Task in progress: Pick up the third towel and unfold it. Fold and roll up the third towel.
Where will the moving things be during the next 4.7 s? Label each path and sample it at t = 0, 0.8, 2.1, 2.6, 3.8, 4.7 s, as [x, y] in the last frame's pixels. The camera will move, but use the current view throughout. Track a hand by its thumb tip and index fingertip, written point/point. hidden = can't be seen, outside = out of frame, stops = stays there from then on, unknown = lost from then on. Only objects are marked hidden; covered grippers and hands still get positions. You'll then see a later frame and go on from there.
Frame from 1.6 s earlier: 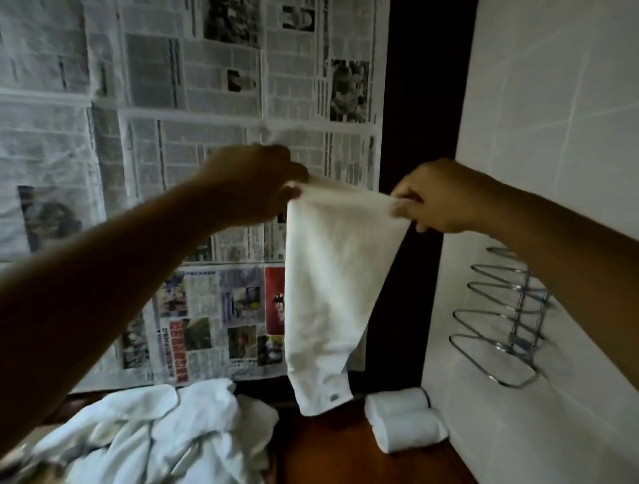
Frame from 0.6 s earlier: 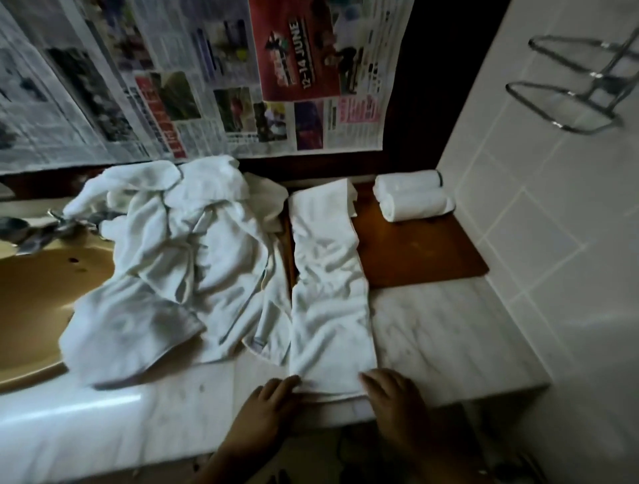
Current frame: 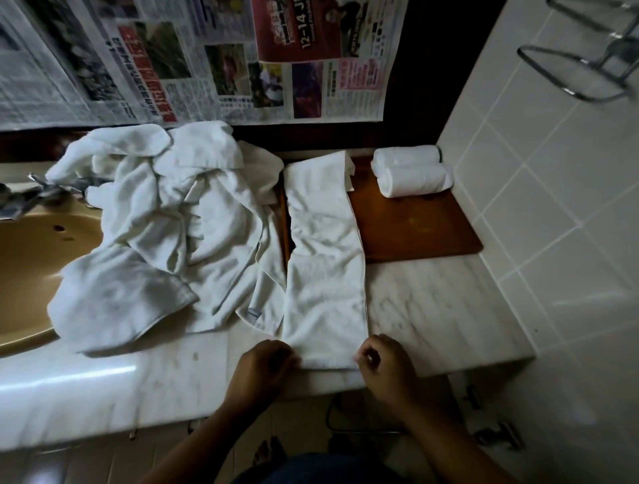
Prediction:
left hand: [298, 359]/[293, 360] [290, 379]/[289, 359] [291, 346]/[287, 346] [290, 344]/[279, 345] [290, 379]/[294, 351] [296, 371]/[293, 363]
right hand: [357, 354]/[365, 359] [351, 361]/[351, 358] [350, 352]/[352, 354] [354, 362]/[348, 350] [351, 350]/[346, 342] [355, 351]/[353, 355]

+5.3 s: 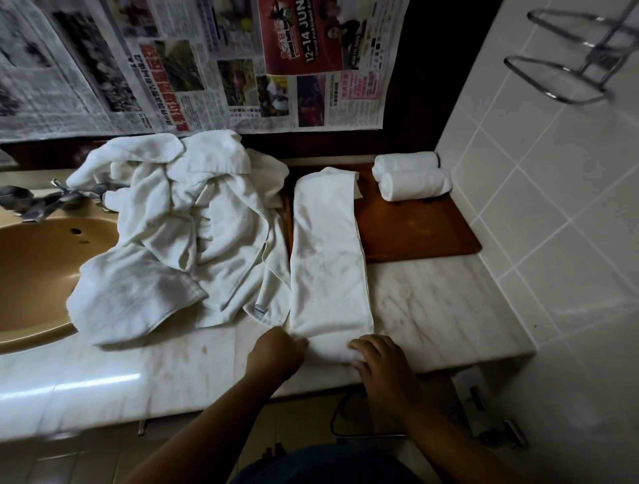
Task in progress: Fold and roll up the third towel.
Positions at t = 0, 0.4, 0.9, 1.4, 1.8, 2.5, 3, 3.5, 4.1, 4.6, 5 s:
white hand towel: [329, 267] [328, 265] [329, 273] [329, 280] [330, 282] [329, 279] [330, 275] [331, 274] [331, 282] [331, 287] [332, 288]
left hand: [304, 337]/[287, 342] [303, 361]/[303, 345] [297, 350]/[305, 342] [288, 390]/[300, 360] [287, 391]/[294, 365] [291, 350]/[290, 351] [290, 353]/[291, 334] [301, 376]/[301, 347] [306, 352]/[301, 343] [311, 332]/[305, 343] [312, 366]/[305, 341]
right hand: [355, 362]/[349, 347] [353, 346]/[346, 337] [344, 374]/[347, 351] [355, 385]/[351, 359] [350, 374]/[350, 356] [358, 361]/[346, 348] [348, 361]/[343, 344] [348, 345]/[346, 341] [334, 356]/[340, 342] [340, 337]/[352, 354] [346, 333]/[352, 352]

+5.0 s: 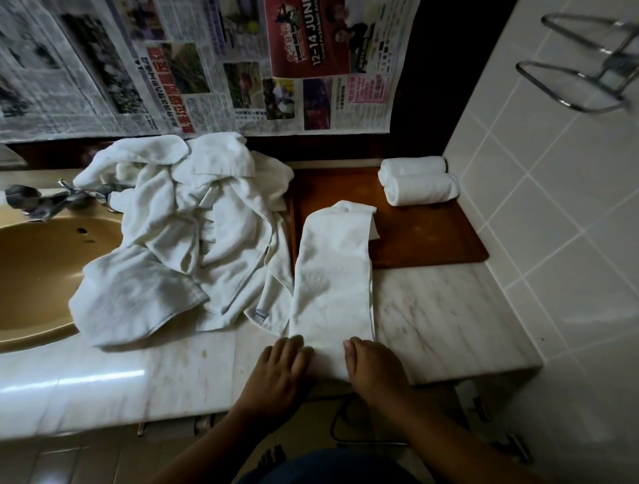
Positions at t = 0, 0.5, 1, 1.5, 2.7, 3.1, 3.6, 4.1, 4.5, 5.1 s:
white hand towel: [333, 294] [333, 295] [332, 289] [333, 293] [336, 300] [337, 303] [334, 302] [334, 304] [337, 304] [351, 316]
left hand: [311, 373]/[305, 347] [300, 389]/[304, 345] [308, 375]/[311, 335] [318, 376]/[312, 338] [317, 351]/[301, 339] [311, 369]/[304, 342] [317, 330]/[305, 344] [314, 374]/[306, 345] [320, 351]/[309, 334] [338, 369]/[323, 350]
right hand: [346, 341]/[352, 360] [352, 373]/[350, 352] [350, 333]/[359, 336] [359, 372]/[349, 346] [342, 341]/[354, 357] [339, 362]/[348, 350] [339, 352]/[348, 339] [340, 336]/[353, 343] [345, 336]/[355, 343] [357, 343]/[368, 357]

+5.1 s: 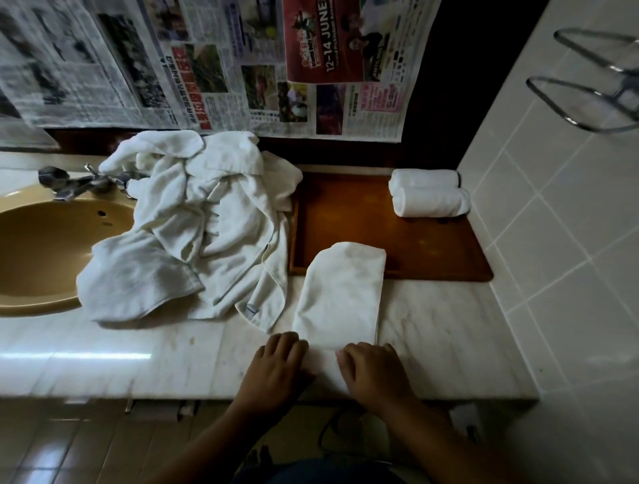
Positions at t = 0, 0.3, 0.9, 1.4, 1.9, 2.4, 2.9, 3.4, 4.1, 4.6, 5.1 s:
white hand towel: [337, 321] [336, 330] [340, 334] [336, 331] [336, 328] [336, 328] [336, 326] [329, 319] [330, 297] [313, 286] [369, 251]
left hand: [317, 373]/[305, 352] [331, 393]/[307, 363] [333, 386]/[308, 361] [331, 347]/[312, 349] [342, 356]/[315, 348] [341, 367]/[314, 341] [330, 371]/[313, 334] [331, 354]/[309, 323] [322, 294]/[309, 274] [316, 266]/[314, 277] [368, 216]/[349, 219]
right hand: [340, 349]/[350, 365] [350, 362]/[356, 367] [356, 355]/[362, 368] [360, 394]/[349, 353] [357, 405]/[351, 350] [354, 374]/[352, 333] [353, 365]/[346, 325] [353, 353]/[345, 312] [329, 325]/[341, 285] [308, 306]/[323, 287] [388, 256]/[386, 255]

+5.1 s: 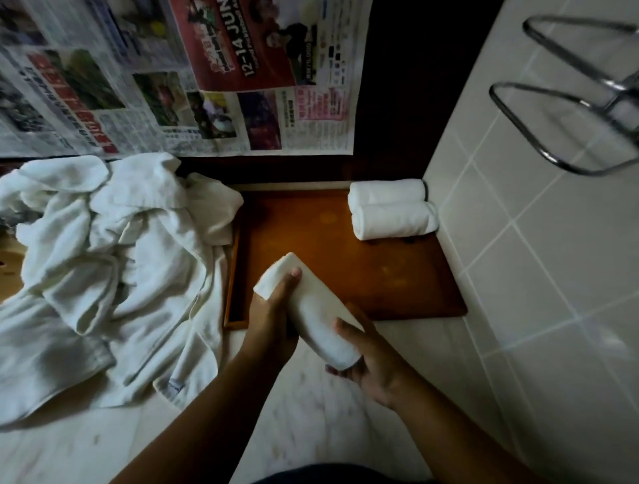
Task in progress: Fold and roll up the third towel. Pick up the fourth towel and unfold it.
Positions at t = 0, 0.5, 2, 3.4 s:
white hand towel: [310, 311] [394, 246] [402, 250] [402, 250]
white hand towel: [170, 314] [170, 314] [170, 314] [106, 306]
left hand: [302, 271]/[287, 265] [373, 241]/[361, 250] [230, 453]/[229, 421] [114, 379]/[71, 341]
right hand: [331, 321]/[336, 305] [405, 234]/[422, 224] [305, 411]/[307, 384] [76, 362]/[97, 353]

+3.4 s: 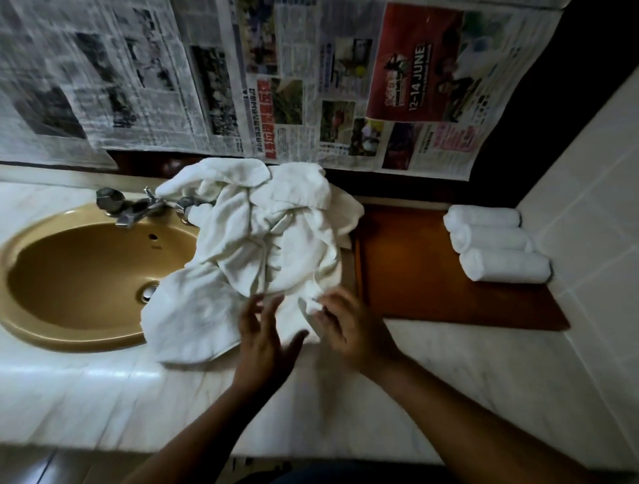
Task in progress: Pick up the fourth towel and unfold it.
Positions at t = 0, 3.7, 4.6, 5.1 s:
white hand towel: [305, 274] outside [524, 86] [473, 176]

